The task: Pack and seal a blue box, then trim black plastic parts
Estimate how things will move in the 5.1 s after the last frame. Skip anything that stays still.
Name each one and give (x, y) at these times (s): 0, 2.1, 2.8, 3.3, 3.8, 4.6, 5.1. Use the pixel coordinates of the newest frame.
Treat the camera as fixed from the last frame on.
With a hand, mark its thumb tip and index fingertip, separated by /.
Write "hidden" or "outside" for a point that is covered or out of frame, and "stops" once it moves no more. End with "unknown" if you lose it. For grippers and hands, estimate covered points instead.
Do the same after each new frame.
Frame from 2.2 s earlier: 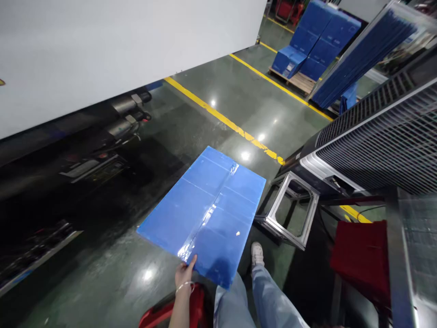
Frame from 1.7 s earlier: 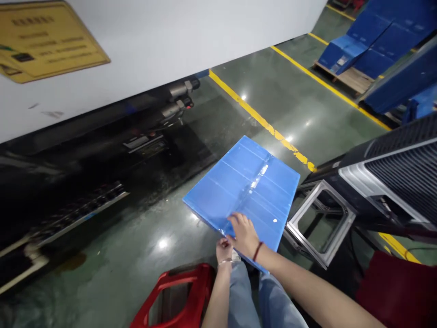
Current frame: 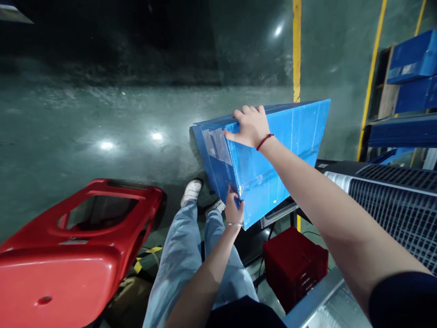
blue corrugated plastic box: (263, 159) (332, 233) (346, 248) (349, 287) (360, 302) (337, 304) (337, 298)
left hand: (242, 202)/(238, 200) outside outside outside (319, 327)/(317, 316) (297, 306)/(292, 294) (286, 308)/(280, 294)
right hand: (223, 131)/(234, 122) (324, 304)/(317, 291) (301, 299)/(301, 286) (311, 327)/(309, 315) outside (246, 296)/(244, 289) (254, 279)/(255, 274)

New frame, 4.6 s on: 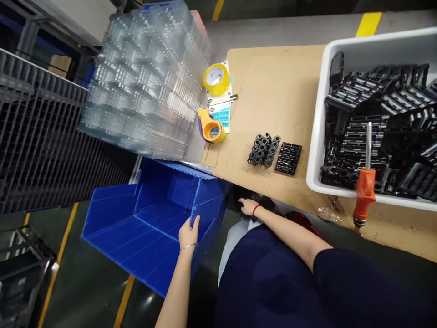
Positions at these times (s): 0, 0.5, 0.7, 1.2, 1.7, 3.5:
blue corrugated plastic box: (164, 219) (162, 220) (161, 216) (156, 216) (156, 215) (184, 202)
left hand: (198, 216)/(199, 219) (206, 220)/(208, 217) (205, 219)/(206, 216) (204, 220)/(205, 215) (202, 219)/(205, 215) (187, 209)/(176, 212)
right hand: (238, 208)/(239, 203) (230, 199)/(229, 192) stops

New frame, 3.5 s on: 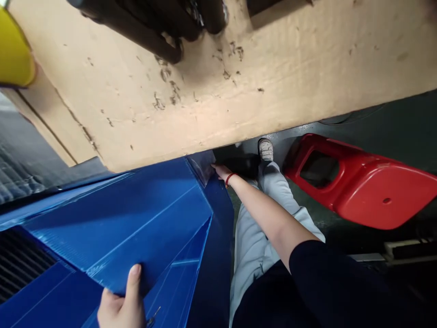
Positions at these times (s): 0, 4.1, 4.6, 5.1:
small white printed label: hidden (255, 151) (267, 177) outside

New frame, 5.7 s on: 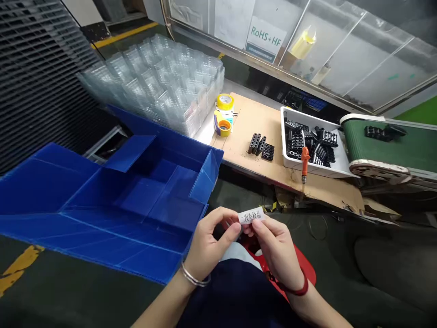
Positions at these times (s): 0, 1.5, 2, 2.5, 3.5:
small white printed label: (251, 216) (328, 175) (321, 165) (307, 160) (308, 162)
left hand: (240, 222)/(242, 224) (318, 174)/(317, 178) (318, 164)/(315, 166) (301, 160)/(296, 162) (308, 162)/(306, 168)
right hand: (253, 221)/(245, 229) (338, 168)/(323, 171) (325, 163)/(318, 163) (314, 156)/(304, 158) (306, 160)/(298, 162)

